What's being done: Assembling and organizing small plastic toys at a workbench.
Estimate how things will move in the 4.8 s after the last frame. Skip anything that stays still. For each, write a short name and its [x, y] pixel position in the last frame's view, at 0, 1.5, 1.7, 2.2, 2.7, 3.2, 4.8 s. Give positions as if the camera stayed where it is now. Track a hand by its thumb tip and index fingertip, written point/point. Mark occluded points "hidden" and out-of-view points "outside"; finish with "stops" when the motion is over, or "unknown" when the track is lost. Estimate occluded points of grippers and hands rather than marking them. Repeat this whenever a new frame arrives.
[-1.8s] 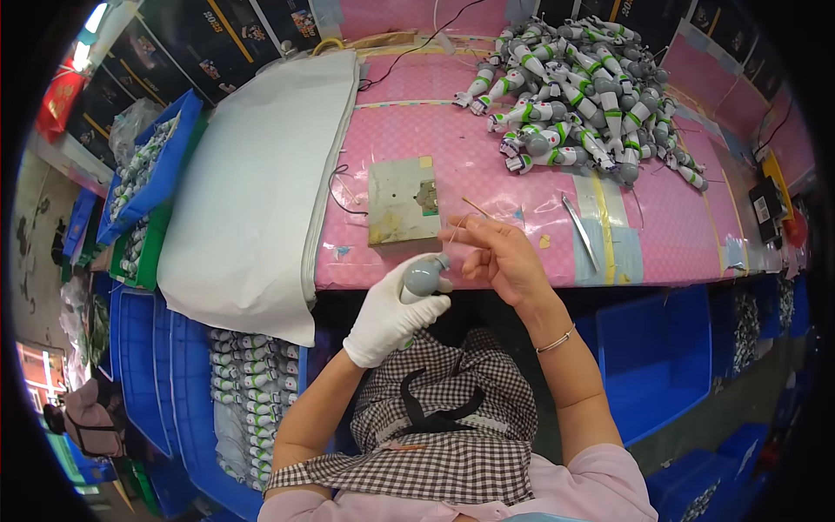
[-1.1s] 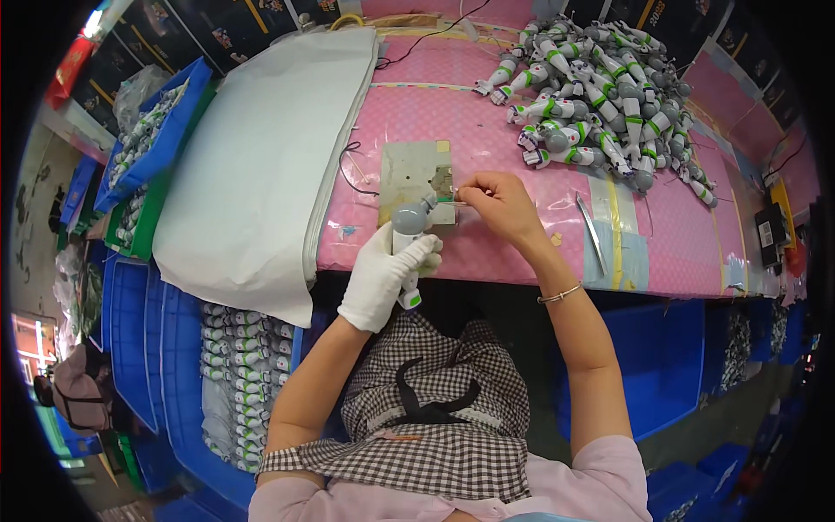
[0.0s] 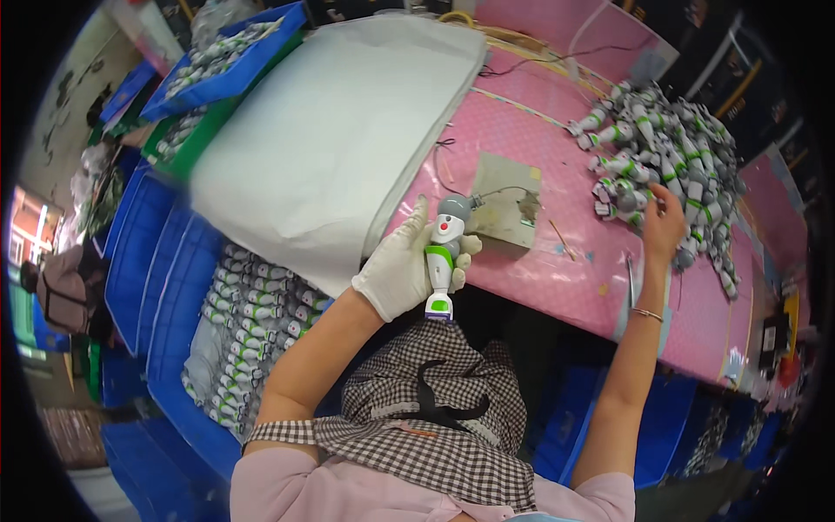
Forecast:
white and green toy figure with grey cap: [444, 256] [232, 316] [224, 325] hidden hidden hidden hidden
white and green toy figure with grey cap: [631, 198] hidden hidden [444, 183] [419, 202] [423, 227] [490, 252]
left hand: [415, 201]/[466, 224] [205, 320]/[211, 325] [204, 323]/[208, 331] [280, 225]/[315, 212] [388, 172]/[396, 161] [400, 177]/[446, 186] [503, 228]/[506, 238]
right hand: [648, 199]/[645, 183] [678, 174]/[680, 161] [686, 158]/[685, 144] [484, 203]/[463, 189] [480, 246]/[452, 224] [453, 279]/[446, 256] [539, 217]/[543, 223]

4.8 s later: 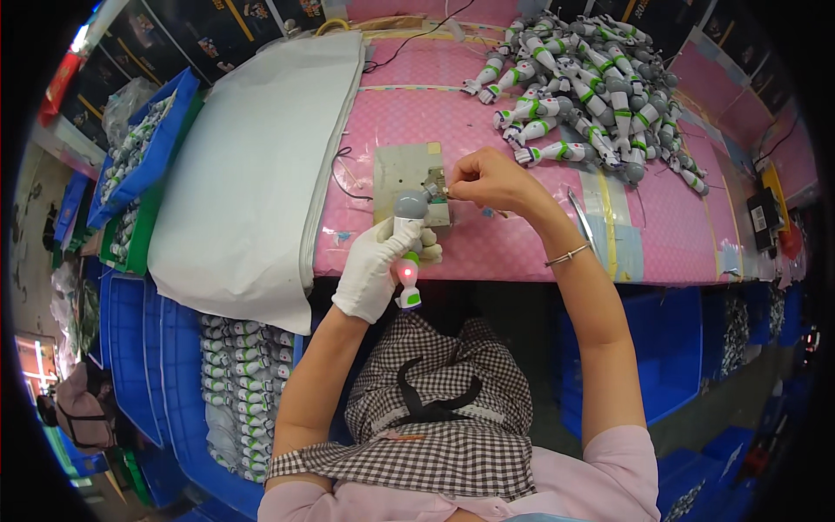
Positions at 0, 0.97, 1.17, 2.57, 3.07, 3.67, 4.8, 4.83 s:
white and green toy figure with grey cap: [410, 245] [217, 438] [229, 407] hidden hidden hidden hidden hidden
white and green toy figure with grey cap: [557, 151] [596, 108] [642, 91] [334, 227] [364, 260] [418, 279] [334, 280] [305, 288]
left hand: [413, 218]/[426, 225] [216, 429]/[219, 433] [220, 397]/[227, 404] [289, 216]/[320, 192] [328, 232]/[369, 219] [432, 261]/[438, 270] [337, 274]/[343, 267] [311, 279]/[314, 268]
right hand: [455, 190]/[464, 195] [578, 104]/[582, 97] [615, 86]/[618, 82] [383, 289]/[374, 247] [426, 188]/[410, 183] [463, 190]/[462, 190] [482, 152]/[478, 156] [498, 139]/[495, 137]

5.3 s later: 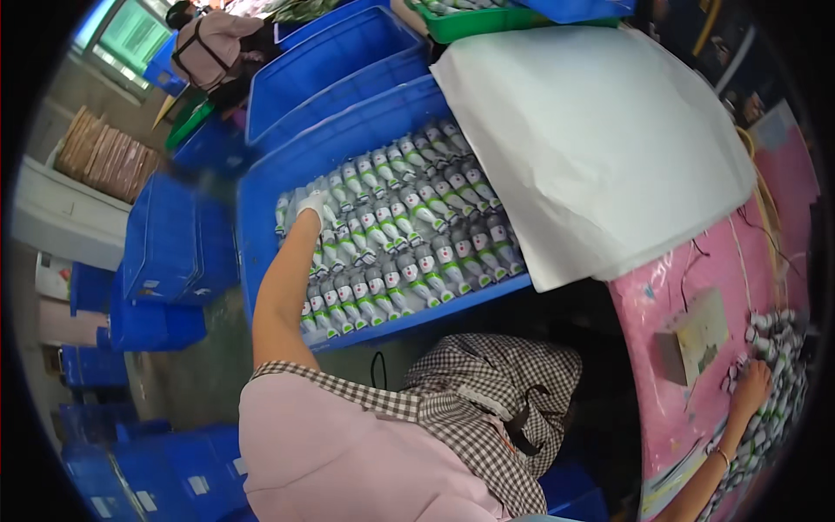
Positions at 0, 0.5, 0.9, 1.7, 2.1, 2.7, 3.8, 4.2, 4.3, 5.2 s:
white and green toy figure with grey cap: [732, 345] [710, 312] [680, 276] [645, 314] [623, 364] [647, 348] [496, 203] [292, 213] [296, 208] hidden
white and green toy figure with grey cap: hidden hidden [747, 370] [747, 370] [747, 370] [747, 370] hidden hidden hidden [664, 263]
left hand: [325, 187]/[325, 192] [329, 178]/[318, 184] [619, 276]/[627, 260] [676, 278]/[688, 304] [662, 353]/[653, 367] [692, 362]/[682, 359] [527, 200]/[521, 196] [297, 197]/[297, 201] [292, 193]/[292, 198] [661, 243]/[670, 240]

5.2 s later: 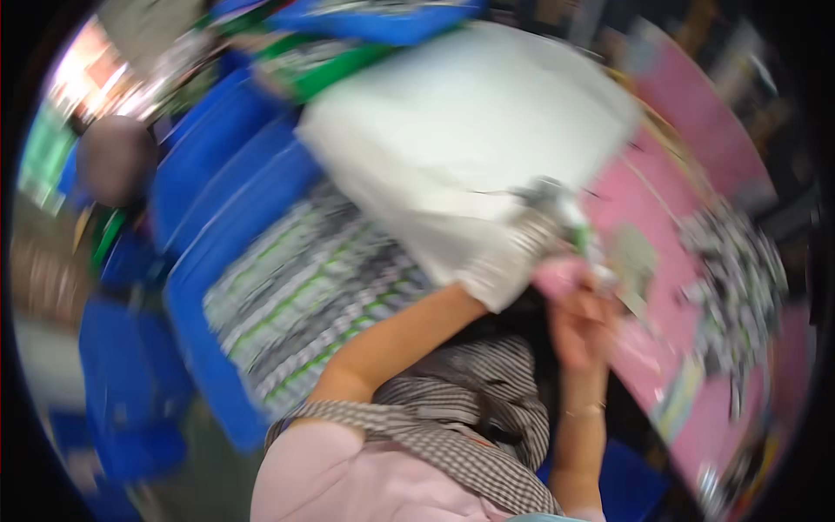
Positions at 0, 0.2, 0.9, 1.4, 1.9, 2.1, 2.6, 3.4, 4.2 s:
white and green toy figure with grey cap: [574, 228] [585, 249] [580, 273] [577, 329] [586, 328] [596, 305] [598, 309] [236, 298] [219, 294]
left hand: [549, 213]/[560, 207] [570, 212]/[576, 207] [566, 225]/[590, 237] [590, 286]/[606, 314] [620, 328]/[611, 326] [633, 300]/[624, 300] [635, 297]/[630, 301] [262, 284]/[257, 286] [228, 292]/[219, 294]
right hand: [622, 283]/[604, 266] [619, 302]/[602, 279] [563, 336]/[569, 318] [671, 294]/[655, 280] [651, 297]/[643, 294] [646, 292]/[637, 297] [647, 296]/[636, 303] [637, 269]/[638, 250] [638, 255]/[634, 245]

